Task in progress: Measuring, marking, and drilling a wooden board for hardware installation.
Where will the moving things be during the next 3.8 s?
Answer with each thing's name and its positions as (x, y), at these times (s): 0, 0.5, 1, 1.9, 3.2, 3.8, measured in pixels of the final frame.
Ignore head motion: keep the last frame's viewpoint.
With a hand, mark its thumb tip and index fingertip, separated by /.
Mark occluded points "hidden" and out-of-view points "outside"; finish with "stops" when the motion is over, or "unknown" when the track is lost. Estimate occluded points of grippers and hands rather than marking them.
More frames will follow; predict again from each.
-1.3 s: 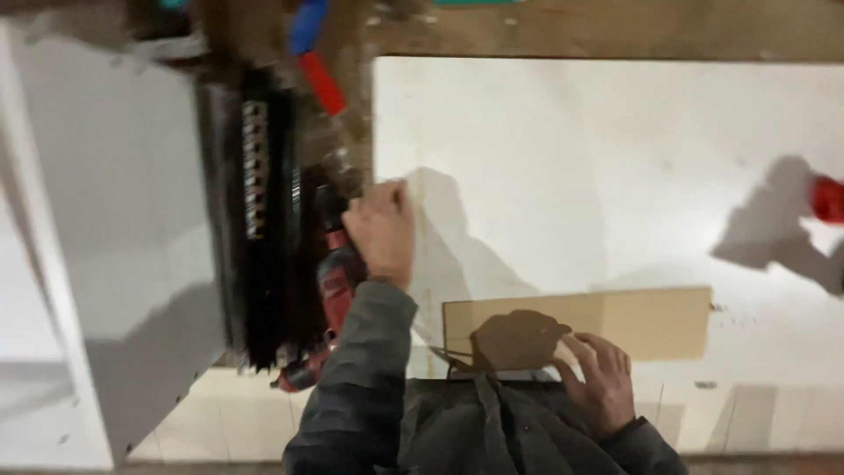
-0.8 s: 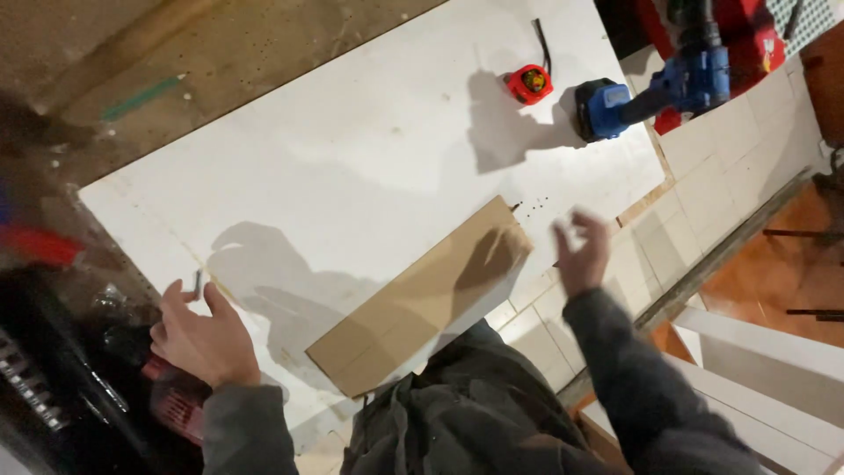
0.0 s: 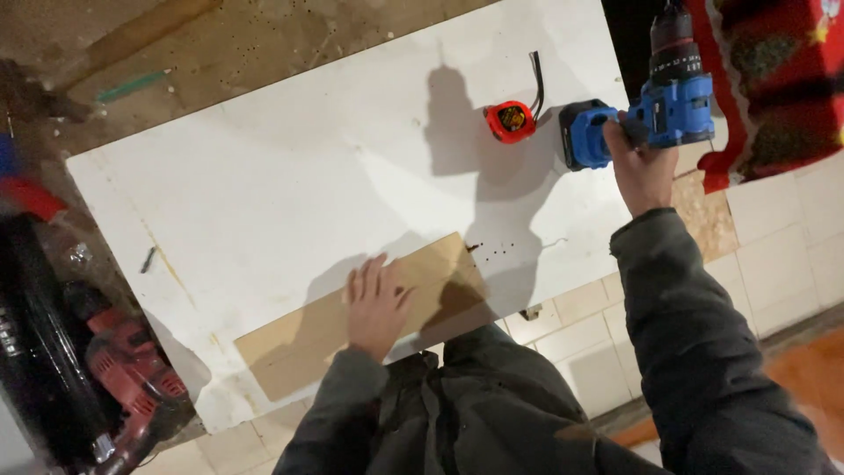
tan wooden board: (365, 318) (365, 318) (365, 318) (365, 318) (363, 288) (50, 347)
red tape measure: (509, 121) (317, 153) (79, 192) (63, 220) stops
blue cordless drill: (646, 116) hidden hidden outside hidden hidden
left hand: (415, 288)/(392, 257) (506, 118)/(498, 99) (92, 192)/(32, 211) (86, 212)/(39, 200) (125, 362)/(108, 356) outside

